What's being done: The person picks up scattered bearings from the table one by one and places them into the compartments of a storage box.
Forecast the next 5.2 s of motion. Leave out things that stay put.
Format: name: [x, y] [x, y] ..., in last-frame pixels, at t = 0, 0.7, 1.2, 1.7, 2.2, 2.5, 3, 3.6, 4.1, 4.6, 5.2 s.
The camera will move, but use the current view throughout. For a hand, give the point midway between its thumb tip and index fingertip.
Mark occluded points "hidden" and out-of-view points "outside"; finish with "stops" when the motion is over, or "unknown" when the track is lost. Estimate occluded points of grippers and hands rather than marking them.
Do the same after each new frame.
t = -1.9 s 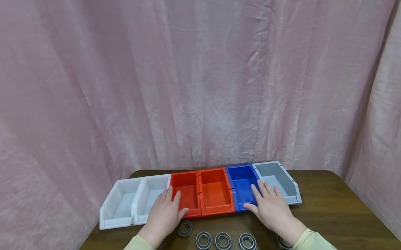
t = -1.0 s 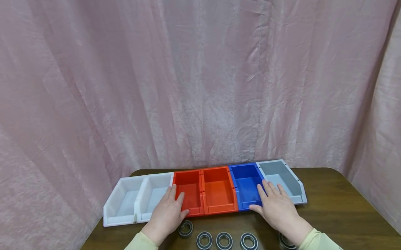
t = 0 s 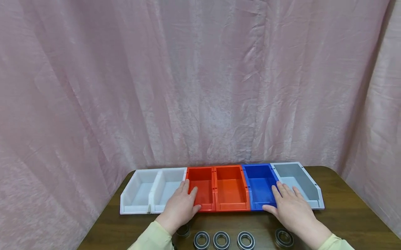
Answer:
multicolored storage box with six compartments: [215, 189] [222, 189] stops
right hand: [265, 196] [273, 197] [275, 198] [275, 198] [275, 197] [275, 198] [275, 199] [277, 197] [273, 207] [269, 219] [274, 237]

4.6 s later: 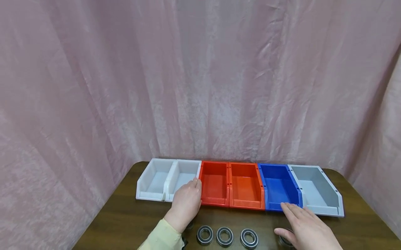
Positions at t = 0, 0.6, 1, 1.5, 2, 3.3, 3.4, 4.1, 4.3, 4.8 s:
steel bearing with black seal: [286, 239] [286, 239] [286, 239] [286, 239] [286, 239] [287, 237] [287, 237] [290, 233] [291, 232] [298, 220]
right hand: [273, 219] [277, 236] [279, 240] [277, 241] [276, 232] [278, 237] unknown

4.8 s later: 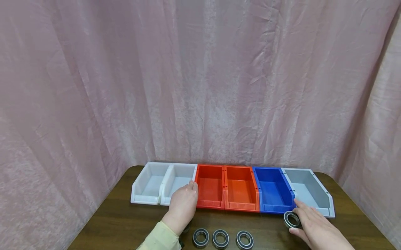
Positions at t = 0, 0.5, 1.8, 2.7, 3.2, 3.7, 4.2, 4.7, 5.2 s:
steel bearing with black seal: [292, 220] [301, 205] [307, 189] [303, 191] [302, 194] [302, 197] stops
right hand: [287, 215] [296, 205] [305, 190] [302, 190] [302, 193] [301, 196] [301, 198] [300, 194] [298, 192]

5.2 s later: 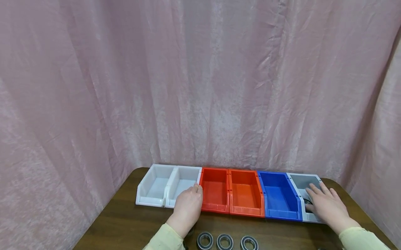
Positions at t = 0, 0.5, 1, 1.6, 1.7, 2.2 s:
right hand: [304, 197] [306, 194] [306, 200] [303, 213] [303, 215] [304, 227]

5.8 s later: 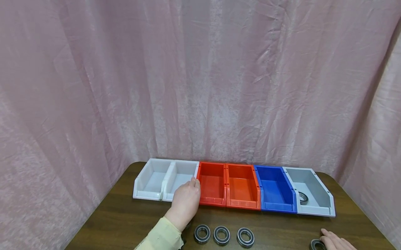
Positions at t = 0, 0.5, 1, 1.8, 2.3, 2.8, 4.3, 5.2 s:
steel bearing with black seal: [318, 246] [318, 242] [314, 235] [304, 215] [297, 208] [295, 201] [279, 187] [273, 187]
right hand: [312, 246] [310, 244] [307, 233] [298, 213] [291, 207] [289, 202] [275, 188] [270, 185]

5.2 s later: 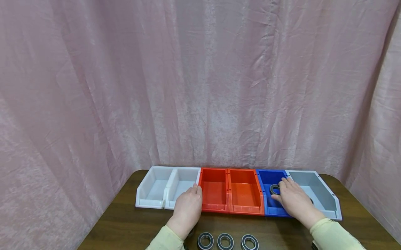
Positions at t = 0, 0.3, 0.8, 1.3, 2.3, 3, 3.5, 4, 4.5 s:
steel bearing with black seal: [276, 190] [276, 191] [275, 192] [274, 194] [273, 199] stops
right hand: [273, 189] [272, 190] [272, 191] [271, 193] [270, 197] [269, 194] [268, 190] [267, 191] [266, 198]

